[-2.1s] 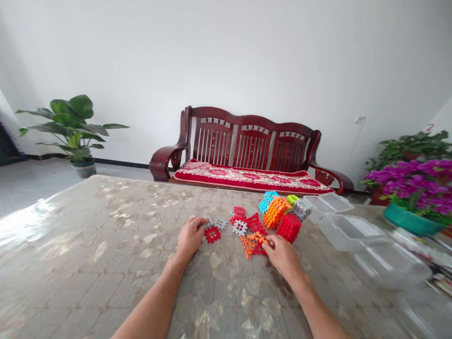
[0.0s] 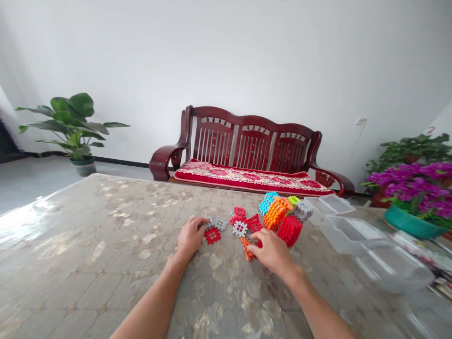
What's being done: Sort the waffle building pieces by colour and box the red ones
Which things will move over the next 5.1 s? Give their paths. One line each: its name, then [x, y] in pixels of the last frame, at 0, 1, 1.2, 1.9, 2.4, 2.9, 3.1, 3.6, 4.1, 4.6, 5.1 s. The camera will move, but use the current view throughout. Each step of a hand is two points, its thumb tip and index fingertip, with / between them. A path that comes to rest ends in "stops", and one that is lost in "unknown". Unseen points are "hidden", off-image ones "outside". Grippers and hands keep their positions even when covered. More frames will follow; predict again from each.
orange triangle waffle piece: [247, 248] [240, 249] [238, 247] [233, 239] [232, 243] [276, 200] [287, 195] [283, 199] hidden hidden hidden
right hand: [251, 245]/[251, 241] [244, 254]/[243, 246] [245, 250]/[241, 244] [232, 248]/[235, 233] [244, 249]/[237, 245] [282, 211]/[280, 199] [294, 202]/[295, 190] [295, 203]/[293, 191] [255, 235]/[250, 224] [251, 232]/[247, 222] [248, 238]/[247, 226]

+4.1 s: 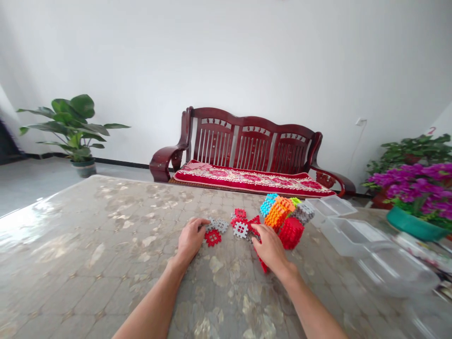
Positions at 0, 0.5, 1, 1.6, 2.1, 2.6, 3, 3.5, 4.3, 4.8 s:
grey waffle piece: [251, 236] [251, 236] [251, 236] [251, 236] [245, 242] [242, 241] [238, 243] [238, 239] [241, 241] [242, 239]
right hand: [255, 237]/[250, 226] [252, 234]/[247, 223] [249, 240]/[247, 228] [254, 228]/[249, 224] [251, 236]/[248, 223] [247, 237]/[242, 230] [240, 250]/[236, 231] [241, 245]/[237, 229] [248, 246]/[240, 227] [242, 246]/[244, 226]

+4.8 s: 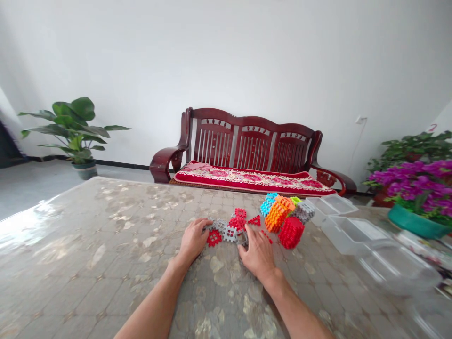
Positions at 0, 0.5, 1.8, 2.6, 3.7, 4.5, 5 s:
grey waffle piece: [242, 239] [266, 212] hidden hidden hidden hidden hidden
grey square waffle piece: [230, 234] [230, 234] [230, 234] [235, 230] [305, 204] hidden hidden
right hand: [243, 246]/[245, 225] [266, 220]/[271, 204] [266, 222]/[260, 214] [236, 239]/[235, 218] [306, 200]/[310, 192] [220, 229]/[217, 215] [225, 231]/[219, 226]

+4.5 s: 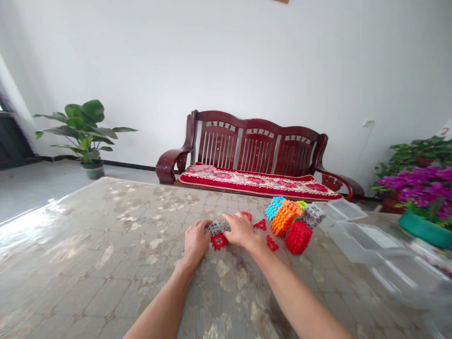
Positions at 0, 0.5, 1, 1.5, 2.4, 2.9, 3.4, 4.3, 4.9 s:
grey square waffle piece: [222, 226] [223, 230] [236, 247] [236, 250] [236, 253] [236, 253] [293, 218] [315, 208] hidden
left hand: [205, 231]/[211, 223] [205, 231]/[211, 224] [206, 231]/[212, 224] [207, 231]/[212, 225] [206, 231]/[212, 225] [207, 231]/[213, 225] [206, 231]/[213, 225] [207, 231]/[212, 225] [199, 231]/[204, 216]
right hand: [226, 233]/[222, 218] [230, 235]/[224, 229] [245, 256]/[236, 245] [247, 254]/[239, 244] [239, 263]/[238, 239] [240, 259]/[236, 241] [293, 222]/[298, 201] [317, 205]/[323, 193] [224, 234]/[222, 225]

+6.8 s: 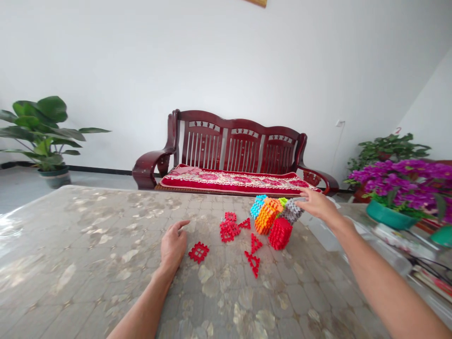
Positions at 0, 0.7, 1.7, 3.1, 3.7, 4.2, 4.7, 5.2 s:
grey waffle piece: hidden hidden [226, 226] [230, 227] [234, 232] [246, 216] [298, 197] [296, 203]
red square waffle piece: [229, 231] [227, 231] [220, 235] stops
left hand: [181, 233]/[187, 223] [184, 234]/[192, 226] [198, 230]/[203, 224] [197, 232]/[203, 225] stops
right hand: [296, 201]/[298, 188] [230, 233]/[227, 221] [234, 234]/[230, 221] [239, 226]/[230, 225] [238, 238]/[235, 226] [249, 224]/[248, 211] [300, 201]/[304, 196] [301, 201]/[302, 195]

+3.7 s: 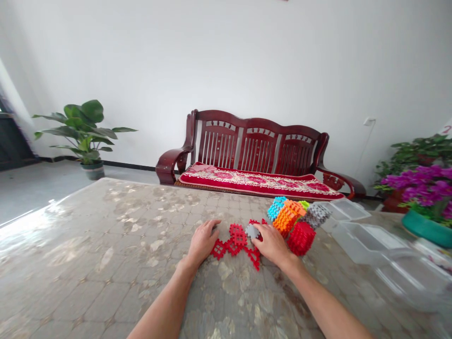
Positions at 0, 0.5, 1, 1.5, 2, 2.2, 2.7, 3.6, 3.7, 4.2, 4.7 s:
grey waffle piece: [252, 232] [266, 217] [323, 201] [321, 207] hidden hidden hidden hidden hidden hidden hidden
red square waffle piece: [218, 249] [218, 249] [218, 249] [218, 249] [221, 246] [223, 247] [229, 245] [231, 246] [233, 248] [237, 249] [237, 249]
red triangle waffle piece: [254, 256] [254, 256] [254, 256] [254, 256] [253, 255] [249, 249] [252, 248] [251, 247] [253, 247] hidden hidden
red square waffle piece: [238, 234] [238, 234] [238, 234] [238, 234] [238, 234] [238, 234] [238, 234] [238, 234] [238, 234] [247, 237] [248, 236]
left hand: [216, 231]/[220, 223] [216, 231]/[221, 225] [216, 231]/[221, 227] [216, 231]/[220, 225] [228, 260]/[225, 224] [229, 263]/[226, 229] [230, 242]/[223, 224] [226, 252]/[224, 244] [228, 253]/[226, 244] [222, 243]/[226, 238] [219, 245]/[224, 240]
right hand: [256, 238]/[252, 226] [269, 225]/[268, 212] [326, 205]/[329, 200] [328, 206]/[328, 198] [250, 267]/[254, 238] [249, 258]/[248, 237] [251, 253]/[254, 233] [263, 247]/[254, 234] [266, 248]/[255, 235] [259, 246]/[254, 232] [250, 244]/[243, 230]

